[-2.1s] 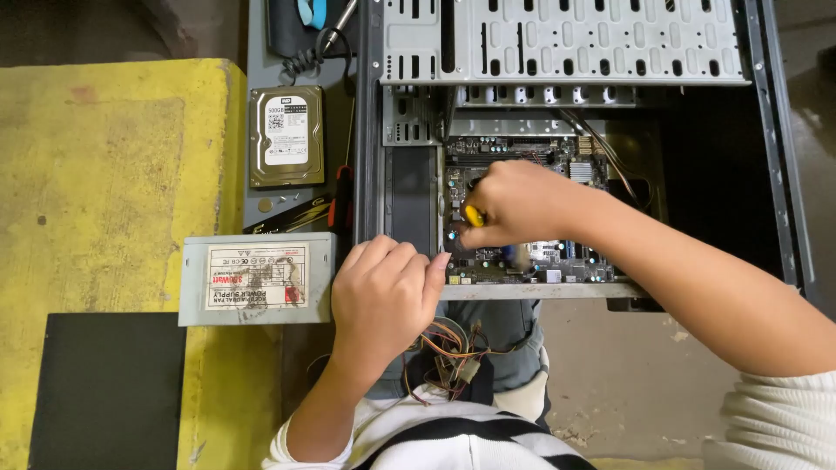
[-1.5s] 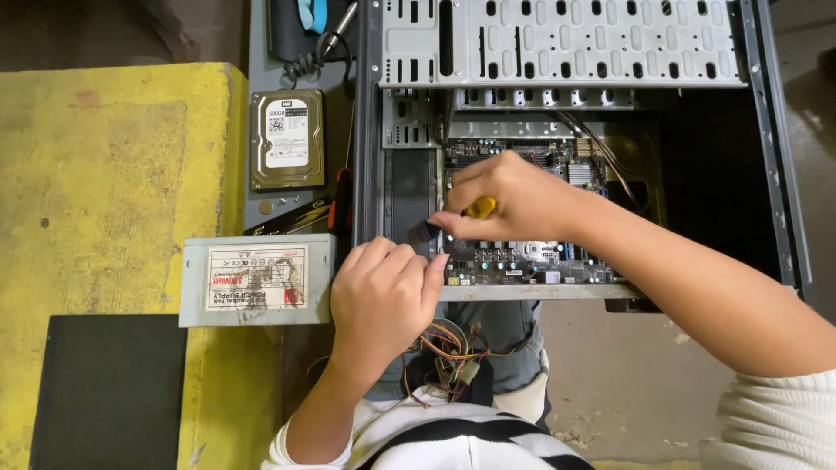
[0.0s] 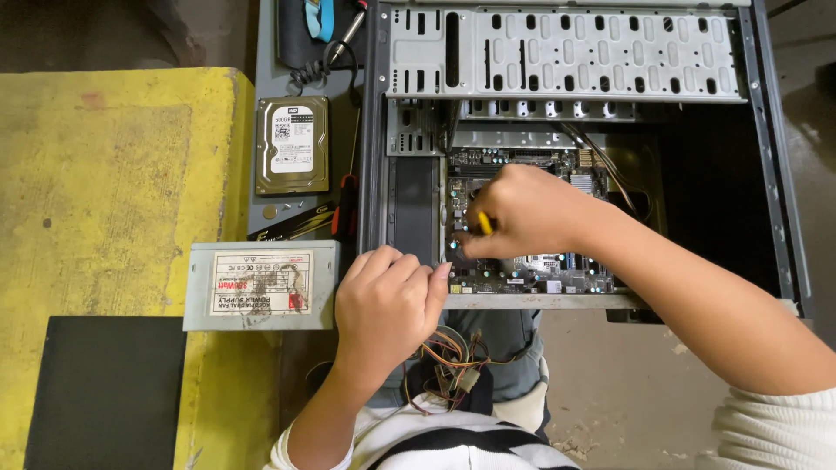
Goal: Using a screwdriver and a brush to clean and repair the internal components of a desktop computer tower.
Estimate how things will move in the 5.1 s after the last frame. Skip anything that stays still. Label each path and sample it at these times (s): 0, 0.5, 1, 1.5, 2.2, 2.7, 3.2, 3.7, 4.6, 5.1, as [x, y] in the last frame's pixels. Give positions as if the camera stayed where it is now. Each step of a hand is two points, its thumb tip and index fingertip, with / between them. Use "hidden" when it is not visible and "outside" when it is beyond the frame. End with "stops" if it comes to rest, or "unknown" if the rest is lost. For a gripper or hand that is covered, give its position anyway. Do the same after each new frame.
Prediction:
paintbrush with blue and yellow handle: [494, 238] [504, 253] [497, 255] [471, 226] [706, 231] [715, 225] [700, 219] [705, 206] [824, 241] [815, 236]
grey power supply unit: [261, 286] [261, 286] [261, 286] [261, 286] [261, 286] [261, 286] [261, 286] [266, 303] [358, 304] [358, 304]
thin bundle of case wires: [606, 166] [606, 166] [606, 166] [606, 166] [606, 166] [606, 166] [606, 166] [606, 166] [606, 166] [617, 150]
left hand: [447, 272]/[428, 281] [446, 272]/[426, 283] [447, 272]/[428, 285] [448, 272]/[424, 291] [455, 278]/[423, 303] [441, 264]/[426, 250] [357, 289]/[315, 179] [301, 343]/[312, 247] [569, 222]/[541, 189] [594, 196]/[631, 154]
right hand: [461, 248]/[482, 237] [464, 256]/[492, 246] [464, 256]/[483, 247] [454, 211]/[476, 220] [779, 209]/[717, 226] [795, 205]/[727, 222] [757, 225]/[721, 223] [722, 233]/[727, 198] outside outside

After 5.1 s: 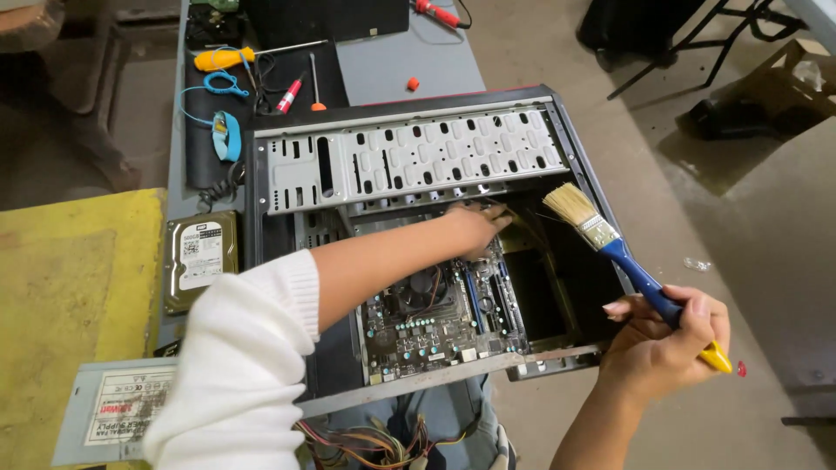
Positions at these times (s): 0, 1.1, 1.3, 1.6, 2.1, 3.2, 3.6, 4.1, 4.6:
paintbrush with blue and yellow handle: [635, 272] [630, 276] [630, 275] [631, 275] [630, 280] [629, 282] [609, 280] [511, 234] [515, 222]
thin bundle of case wires: [499, 217] [525, 218] [526, 220] [530, 221] [522, 219] [523, 224] [518, 240] [481, 213] [481, 213]
left hand: [489, 260]/[512, 218] [497, 239]/[526, 209] [501, 243]/[506, 229] [509, 245]/[511, 235] [501, 228]/[515, 212] [510, 241]/[509, 250] [486, 268]/[487, 274] [316, 442]/[350, 409] outside
right hand: [696, 304]/[664, 301] [691, 298]/[657, 300] [690, 298]/[657, 297] [690, 298]/[655, 297] [692, 302]/[657, 301] [689, 302]/[652, 302] [661, 282]/[627, 288] [513, 201]/[508, 227] [523, 191]/[516, 212]

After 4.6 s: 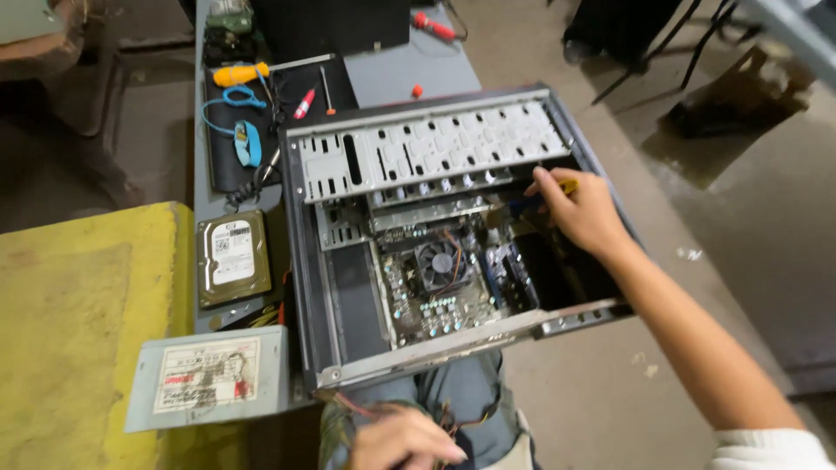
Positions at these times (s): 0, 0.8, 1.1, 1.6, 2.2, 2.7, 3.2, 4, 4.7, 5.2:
paintbrush with blue and yellow handle: [528, 204] [515, 208] [516, 198] [531, 202] [522, 237] [513, 226] [519, 230] [517, 211] [523, 211] [525, 245]
left hand: [418, 440]/[450, 453] [369, 333]/[380, 308] [369, 333]/[382, 310] [364, 338]/[376, 309] [369, 304]/[360, 278] [376, 301]/[362, 275] [376, 302]/[367, 280] [375, 307]/[371, 282] stops
right hand: [534, 174]/[528, 195] [517, 191]/[531, 212] [517, 190]/[520, 204] [534, 186]/[534, 205] [516, 216]/[522, 237] [516, 224]/[530, 238] [518, 225]/[530, 243] [519, 216]/[529, 230] [527, 208]/[543, 227] [520, 226]/[533, 250]

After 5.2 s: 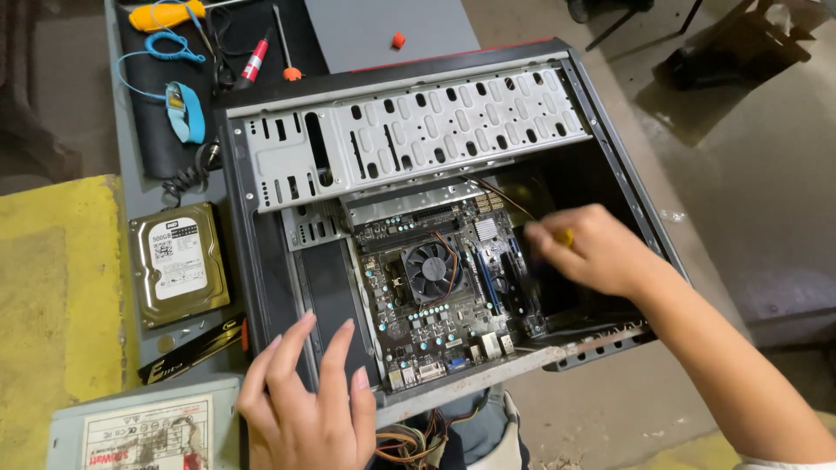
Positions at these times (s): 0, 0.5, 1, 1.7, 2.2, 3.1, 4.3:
paintbrush with blue and yellow handle: [536, 255] [535, 239] [530, 244] [529, 250] [514, 218] [517, 208] [519, 256]
right hand: [531, 234]/[544, 259] [543, 212]/[538, 240] [529, 214]/[528, 244] [523, 228]/[532, 257] [522, 180]/[516, 215] [524, 189]/[532, 216] [517, 223]/[517, 257]

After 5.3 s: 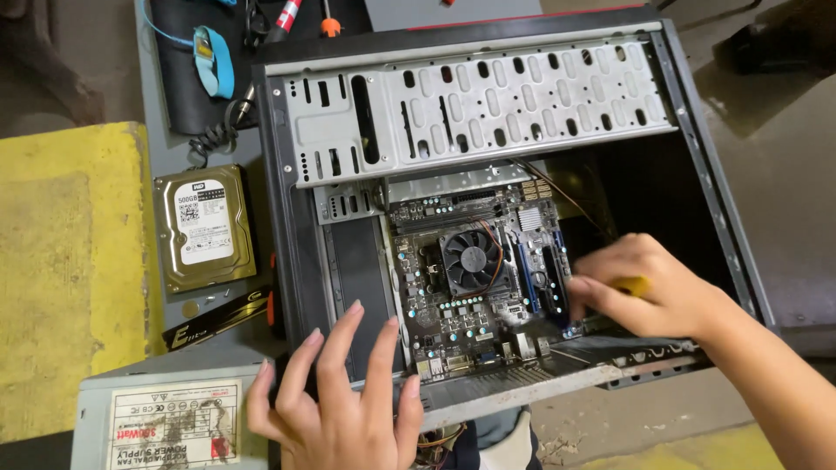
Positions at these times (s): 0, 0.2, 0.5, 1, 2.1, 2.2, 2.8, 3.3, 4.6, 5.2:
paintbrush with blue and yellow handle: [583, 298] [530, 314] [534, 309] [555, 288] [606, 252] [602, 257] [600, 296] [574, 234] [588, 246] [595, 241]
left hand: [412, 374]/[394, 326] [414, 372]/[397, 326] [417, 378]/[394, 327] [417, 375]/[395, 325] [416, 380]/[386, 340] stops
right hand: [571, 281]/[571, 312] [543, 310]/[538, 327] [549, 302]/[537, 322] [548, 281]/[567, 303] [600, 231]/[601, 260] [596, 235]/[598, 260] [583, 253]/[587, 283] [588, 225]/[591, 251] [593, 214]/[593, 242] [586, 217]/[597, 251]

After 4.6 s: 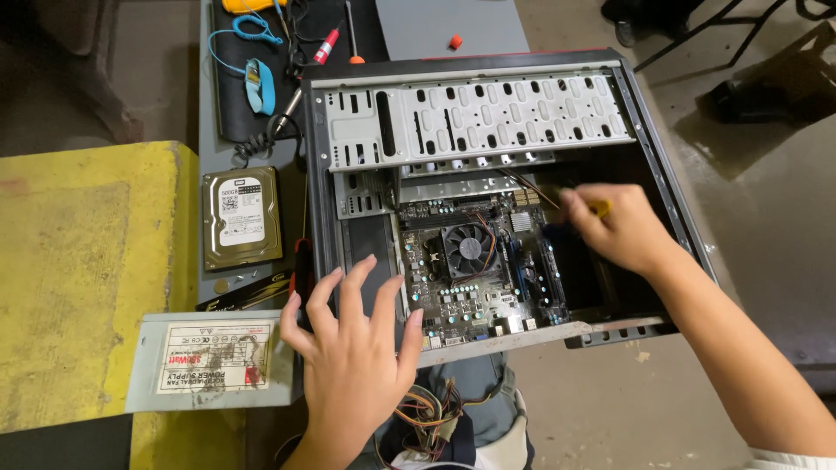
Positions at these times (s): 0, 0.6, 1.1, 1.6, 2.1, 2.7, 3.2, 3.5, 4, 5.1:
paintbrush with blue and yellow handle: [562, 227] [569, 225] [558, 200] [563, 232] [565, 209] [566, 240] [569, 202] [564, 184] [553, 209] [549, 205]
right hand: [564, 199]/[567, 225] [560, 204]/[571, 234] [561, 196]/[566, 215] [559, 210]/[578, 238] [562, 187]/[574, 217] [562, 201]/[573, 235] [573, 183]/[575, 213] [572, 181]/[567, 204] [560, 195]/[565, 224] [564, 193]/[570, 224]

